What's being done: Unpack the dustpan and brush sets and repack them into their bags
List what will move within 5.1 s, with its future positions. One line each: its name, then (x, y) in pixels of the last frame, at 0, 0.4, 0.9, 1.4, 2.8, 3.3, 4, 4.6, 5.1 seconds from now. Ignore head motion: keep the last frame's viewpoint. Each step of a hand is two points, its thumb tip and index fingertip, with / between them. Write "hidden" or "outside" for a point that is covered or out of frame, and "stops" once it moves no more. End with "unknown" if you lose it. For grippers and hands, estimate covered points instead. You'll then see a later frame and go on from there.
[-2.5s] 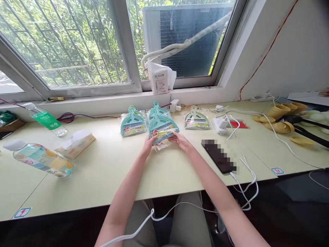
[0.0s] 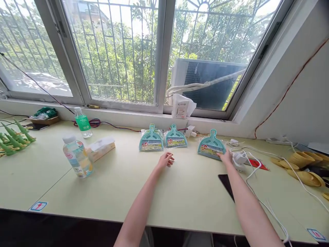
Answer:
teal dustpan: (175, 138) (175, 138) (175, 138) (176, 137) (174, 151) (181, 153) (175, 157) (175, 163) (182, 153)
small teal brush with blue bristles: (175, 138) (175, 138) (175, 138) (176, 136) (173, 149) (180, 151) (173, 156) (173, 163) (181, 152)
colourful paper label: (176, 142) (176, 142) (176, 142) (179, 141) (182, 155) (197, 157) (194, 159) (207, 164) (211, 157)
clear plastic bag: (175, 139) (175, 139) (175, 139) (177, 138) (181, 151) (189, 152) (183, 152) (174, 144) (150, 170)
left hand: (173, 154)/(173, 156) (173, 155)/(173, 156) (173, 155)/(173, 156) (173, 152)/(172, 154) (168, 150)/(167, 150) (174, 152)/(175, 151) (160, 144)/(163, 142) (160, 146)/(157, 145) (164, 145)/(162, 141)
right hand: (218, 153)/(224, 149) (216, 152)/(224, 147) (218, 152)/(222, 145) (178, 150)/(176, 150) (179, 166)/(177, 167) (191, 157)/(193, 159) (186, 159)/(187, 156) (187, 164)/(184, 158) (192, 158)/(192, 155)

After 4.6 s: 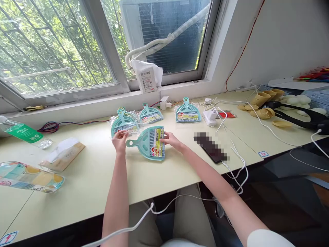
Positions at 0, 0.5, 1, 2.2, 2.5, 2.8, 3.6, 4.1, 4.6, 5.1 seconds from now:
teal dustpan: (150, 143) (155, 131) (146, 133) (143, 138) (148, 145) (146, 145) (161, 148) (163, 149) (161, 148) (151, 134)
small teal brush with blue bristles: (149, 143) (154, 129) (145, 131) (186, 136) (174, 142) (174, 142) (161, 146) (162, 147) (161, 146) (150, 132)
colourful paper label: (158, 143) (160, 135) (168, 133) (168, 133) (168, 133) (168, 133) (168, 133) (168, 133) (168, 133) (173, 137)
clear plastic bag: (125, 130) (78, 183) stops
left hand: (128, 132)/(125, 131) (130, 130)/(129, 126) (131, 131)/(138, 130) (135, 134)/(138, 133) (138, 138)/(141, 137) (138, 139)/(138, 140) (157, 140)/(157, 138) (157, 139)/(160, 137) (156, 139)/(158, 137) (146, 134)/(145, 131)
right hand: (158, 140)/(157, 135) (164, 132)/(165, 129) (174, 128)/(176, 119) (179, 123)/(177, 132) (175, 128)/(177, 133) (176, 132)/(176, 132) (164, 134)/(164, 134) (162, 137)/(161, 137) (161, 136)/(161, 135) (174, 133)/(172, 128)

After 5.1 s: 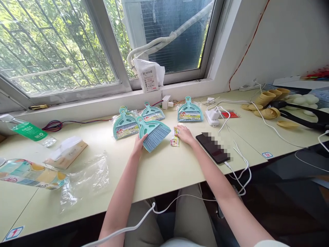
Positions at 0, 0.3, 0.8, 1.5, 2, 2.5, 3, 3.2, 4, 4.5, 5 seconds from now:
teal dustpan: (153, 133) (153, 133) (158, 134) (157, 131) (159, 130) (160, 130) (167, 127) (165, 126) (167, 124) (159, 136) (157, 136)
small teal brush with blue bristles: (152, 132) (152, 132) (157, 131) (156, 129) (157, 128) (159, 129) (165, 125) (164, 124) (166, 123) (157, 135) (155, 135)
colourful paper label: (175, 137) (176, 138) (160, 137) (157, 135) (156, 135) (162, 135) (169, 132) (167, 129) (170, 127) (160, 138) (153, 141)
clear plastic bag: (85, 180) (85, 180) (85, 180) (85, 180) (85, 180) (109, 159) (129, 125) (130, 123) (131, 127) (127, 126) (136, 127)
left hand: (148, 133)/(147, 131) (148, 134)/(146, 131) (154, 134)/(151, 130) (156, 137)/(150, 130) (140, 139)/(134, 132) (119, 161)/(127, 151) (138, 135)/(143, 137) (130, 123)/(134, 121) (137, 138)/(138, 133) (132, 135)/(135, 131) (141, 136)/(144, 128)
right hand: (176, 133)/(174, 128) (176, 136)/(174, 131) (165, 135)/(168, 130) (165, 132)/(168, 128) (165, 134)/(166, 131) (165, 133)/(167, 130) (170, 130)/(172, 128) (169, 130)/(171, 128) (172, 129)/(173, 126) (167, 136)/(165, 132) (164, 137)/(164, 133)

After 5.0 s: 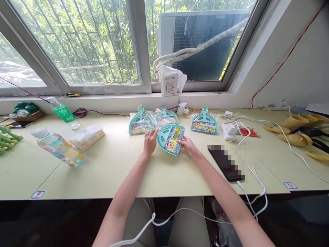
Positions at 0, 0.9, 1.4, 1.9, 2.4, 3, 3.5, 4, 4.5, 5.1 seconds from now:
teal dustpan: (169, 139) (172, 134) (175, 131) (176, 132) (172, 130) (178, 128) (168, 131) (169, 133) (173, 133) (172, 133)
small teal brush with blue bristles: (168, 137) (171, 132) (174, 129) (175, 130) (171, 128) (177, 127) (168, 129) (169, 131) (172, 131) (172, 131)
colourful paper label: (174, 140) (174, 137) (177, 136) (177, 137) (174, 136) (180, 133) (170, 135) (171, 137) stops
clear plastic bag: (153, 126) (167, 129) (174, 129) (175, 132) (173, 130) (178, 129) (169, 133) (170, 135) stops
left hand: (155, 135)/(159, 128) (164, 135)/(165, 130) (172, 138)/(172, 135) (171, 141)/(171, 135) (169, 139)/(169, 134) (176, 143)/(179, 140) (163, 136)/(163, 133) (163, 139)/(164, 136) (166, 138)/(166, 132) (162, 136)/(162, 132)
right hand: (177, 140)/(177, 137) (176, 139)/(177, 136) (178, 137)/(180, 135) (187, 133)/(187, 134) (179, 137)/(181, 133) (183, 135)/(185, 133) (184, 133)/(182, 134) (184, 134)/(184, 135) (184, 136)/(184, 130) (180, 139)/(183, 132)

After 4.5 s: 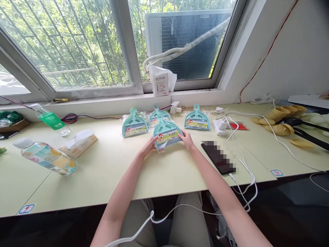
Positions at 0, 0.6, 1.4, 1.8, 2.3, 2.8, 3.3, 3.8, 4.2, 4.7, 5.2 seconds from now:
teal dustpan: (166, 133) (165, 133) (198, 121) stops
small teal brush with blue bristles: (166, 131) (165, 131) (198, 119) stops
colourful paper label: (168, 137) (166, 138) (198, 125) stops
clear plastic bag: (166, 134) (165, 133) (198, 122) stops
teal dustpan: (135, 124) (135, 124) (135, 124) (135, 124) (137, 126) (163, 131) (158, 136) (157, 132) (162, 134) stops
small teal brush with blue bristles: (135, 123) (135, 123) (135, 123) (135, 123) (137, 126) (164, 130) (158, 134) (157, 131) (161, 133) stops
colourful paper label: (136, 130) (136, 130) (136, 130) (136, 130) (139, 131) (166, 136) (161, 142) (162, 136) (167, 137) (171, 137) (171, 136)
clear plastic bag: (135, 125) (135, 125) (135, 125) (135, 125) (136, 127) (164, 131) (159, 137) (159, 134) (160, 134) (144, 131) (122, 135)
left hand: (160, 139)/(160, 132) (156, 136)/(155, 133) (158, 138)/(161, 139) (151, 137)/(154, 134) (137, 135)/(140, 135) (164, 142)/(167, 143) (152, 134)/(153, 133) (152, 133)/(152, 131) (151, 134)/(155, 135) (133, 130)/(138, 130) (131, 129)/(126, 127)
right hand: (177, 134)/(177, 129) (173, 138)/(176, 131) (205, 128)/(211, 123) (204, 127)/(211, 121) (182, 131)/(184, 123) (175, 132)/(173, 132) (169, 138)/(170, 131) (165, 140)/(164, 141) (169, 136)/(171, 134) stops

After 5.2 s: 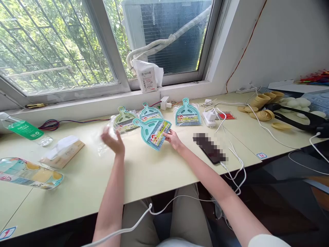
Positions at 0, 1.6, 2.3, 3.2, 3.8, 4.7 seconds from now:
teal dustpan: (154, 132) (147, 137) (144, 145) (159, 152) (157, 150) (148, 134)
small teal brush with blue bristles: (153, 130) (179, 142) (171, 145) (159, 150) (157, 148) (147, 132)
colourful paper label: (160, 134) (161, 132) (161, 132) (161, 132) (161, 132) (167, 132)
clear plastic bag: (107, 139) (99, 142) stops
left hand: (119, 131)/(113, 129) (139, 132)/(142, 132) (135, 137)/(135, 138) (156, 140)/(157, 141) (155, 139)/(156, 141) (145, 133)/(144, 131)
right hand: (163, 133)/(163, 130) (175, 125)/(174, 134) (174, 135)/(174, 135) (158, 140)/(159, 139) (158, 139)/(157, 138) (169, 128)/(167, 126)

